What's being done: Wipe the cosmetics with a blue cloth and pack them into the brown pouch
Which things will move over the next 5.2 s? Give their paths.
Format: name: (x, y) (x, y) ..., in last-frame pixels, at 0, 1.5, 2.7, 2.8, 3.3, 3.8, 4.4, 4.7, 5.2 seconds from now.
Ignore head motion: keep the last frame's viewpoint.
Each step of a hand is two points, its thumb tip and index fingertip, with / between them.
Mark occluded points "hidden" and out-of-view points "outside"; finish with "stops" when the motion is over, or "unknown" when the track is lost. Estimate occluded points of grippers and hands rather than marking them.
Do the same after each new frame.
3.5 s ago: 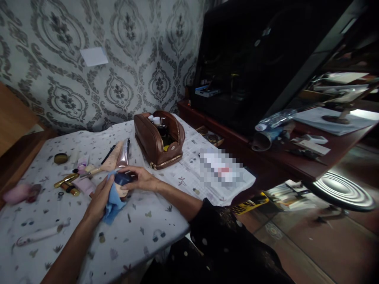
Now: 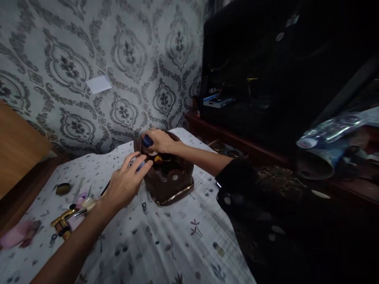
blue cloth: (139, 164) (139, 169) (140, 181) (138, 195) (104, 252) (63, 245) (23, 238) (25, 235) (35, 240)
round pink jar: (15, 235) (15, 235) (15, 235) (15, 235) (15, 235) (15, 235) (28, 227) (35, 222) (48, 213)
pale pink tube: (76, 222) (76, 222) (76, 222) (76, 222) (76, 222) (76, 222) (92, 216) (94, 217) (102, 211)
slim white tube: outside outside outside outside outside outside (70, 244) stops
left hand: (138, 173)/(152, 162) (134, 176)/(150, 163) (134, 187)/(144, 169) (133, 201)/(141, 184) (103, 258)/(114, 244) outside (24, 224)/(24, 218) (27, 222)/(21, 222) (44, 214)/(51, 205)
right hand: (149, 148)/(145, 138) (151, 146)/(145, 139) (136, 142)/(136, 145) (136, 148)/(138, 145) (121, 209)/(109, 199) (87, 265)/(77, 254) (106, 230)/(97, 220) (103, 237)/(92, 231) (104, 220)/(103, 219)

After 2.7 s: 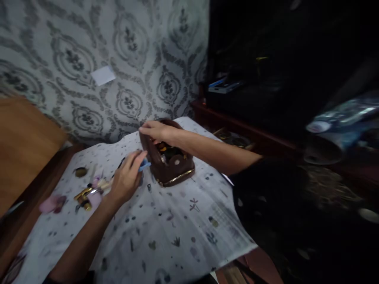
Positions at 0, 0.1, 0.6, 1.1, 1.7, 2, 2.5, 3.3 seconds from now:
blue cloth: (144, 164) (142, 177) (117, 220) (85, 215) (55, 209) (56, 208) (64, 209) (114, 214)
round pink jar: (49, 205) (49, 205) (49, 205) (49, 205) (57, 200) (62, 196) (71, 190) (122, 192)
pale pink tube: (95, 198) (95, 198) (95, 198) (95, 198) (106, 195) (107, 196) (114, 191) (104, 196)
slim white tube: (56, 250) (56, 250) (56, 250) (64, 246) (89, 215) stops
left hand: (139, 170)/(147, 154) (138, 181)/(145, 167) (116, 224)/(124, 215) (50, 258)/(66, 241) (54, 198)/(54, 194) (56, 198)/(52, 198) (68, 190)/(73, 185) (109, 185)/(120, 182)
right hand: (139, 129)/(140, 132) (139, 135)/(141, 133) (128, 186)/(118, 178) (104, 228)/(96, 220) (117, 205)/(110, 197) (115, 210)/(106, 206) (115, 197)/(114, 197) (117, 204)/(124, 184)

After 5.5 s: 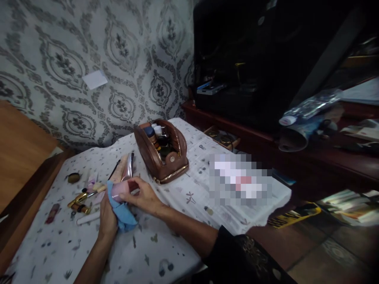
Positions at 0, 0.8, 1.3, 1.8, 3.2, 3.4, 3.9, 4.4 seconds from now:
blue cloth: (123, 213) (126, 215) (116, 223) (110, 228) (147, 178) (150, 166) (148, 171) (149, 170)
round pink jar: (121, 190) (126, 190) (120, 201) (115, 202) (152, 139) (161, 129) (153, 130) (146, 140)
left hand: (114, 189)/(119, 187) (112, 190)/(116, 182) (111, 193)/(113, 189) (114, 188)/(120, 185) (151, 148)/(151, 146) (150, 152)/(158, 146) (146, 159)/(153, 146) (146, 160)/(152, 147)
right hand: (115, 200)/(124, 184) (121, 201)/(122, 181) (118, 216)/(110, 194) (114, 211)/(114, 186) (150, 148)/(154, 129) (158, 136)/(163, 121) (152, 137)/(151, 125) (150, 144)/(146, 143)

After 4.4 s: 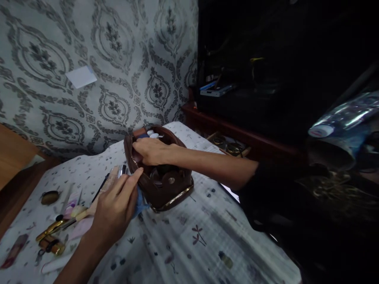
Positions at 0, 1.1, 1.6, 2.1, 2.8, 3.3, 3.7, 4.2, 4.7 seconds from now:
blue cloth: (139, 204) (140, 206) (140, 206) (140, 205) hidden hidden hidden (58, 219) (64, 208)
round pink jar: (137, 154) hidden hidden hidden hidden (149, 154) stops
left hand: (135, 187)/(144, 168) (136, 186)/(144, 169) (136, 186)/(145, 168) (135, 185)/(145, 168) (135, 187)/(146, 167) (136, 186)/(145, 167) (130, 198)/(135, 176) (44, 197)/(53, 187) (57, 196)/(58, 191)
right hand: (143, 159)/(138, 157) (141, 164)/(136, 162) (150, 164)/(146, 156) unknown

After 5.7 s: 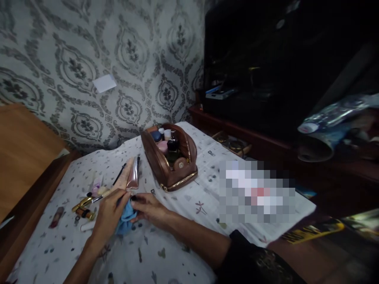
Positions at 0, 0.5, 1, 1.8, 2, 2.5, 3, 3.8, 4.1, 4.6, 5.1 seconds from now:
blue cloth: (126, 218) (133, 213) (133, 215) (134, 196) (131, 196) (126, 218) (128, 218) (129, 222) (129, 221) (124, 225) (131, 219)
small amber jar with black lid: (133, 200) (141, 193) (140, 191) (141, 198) (141, 198) (131, 198) (133, 194) (135, 194) (134, 194) (132, 194) (151, 149)
left hand: (130, 193)/(131, 200) (137, 204)/(132, 186) (131, 211)/(133, 195) (133, 199)/(136, 197) (132, 198)/(132, 203) (121, 193)/(126, 197) (131, 197)/(133, 186) (132, 198)/(132, 198) (132, 198)/(132, 212) (126, 197)/(128, 219) (132, 196)/(135, 196)
right hand: (130, 204)/(125, 201) (133, 200)/(133, 190) (132, 199)/(136, 187) unknown

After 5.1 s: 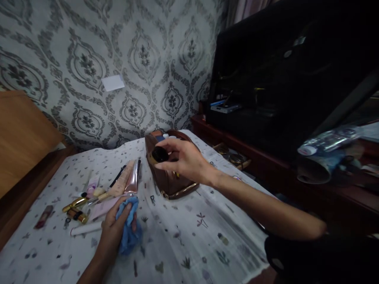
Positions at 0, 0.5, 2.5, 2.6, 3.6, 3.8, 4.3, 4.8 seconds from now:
blue cloth: (129, 227) (162, 173) (162, 177) (161, 177) (103, 194) (95, 196) (101, 189) (126, 206)
small amber jar with black lid: (160, 155) (175, 140) hidden hidden hidden hidden hidden hidden
small cream-colored cosmetic: (98, 192) (98, 192) (98, 192) (98, 192) hidden hidden hidden (135, 207)
left hand: (133, 201)/(135, 202) (156, 179)/(173, 167) (154, 184)/(169, 168) (154, 184)/(169, 167) (100, 189)/(102, 183) (101, 189)/(96, 190) (100, 192)/(94, 189) (132, 200)/(130, 194)
right hand: (155, 166)/(155, 152) (173, 147)/(170, 135) (192, 167)/(189, 174) (191, 168)/(188, 174) (162, 199)/(153, 202) (147, 217)/(139, 222) (116, 231)/(115, 230) (129, 202)/(128, 210)

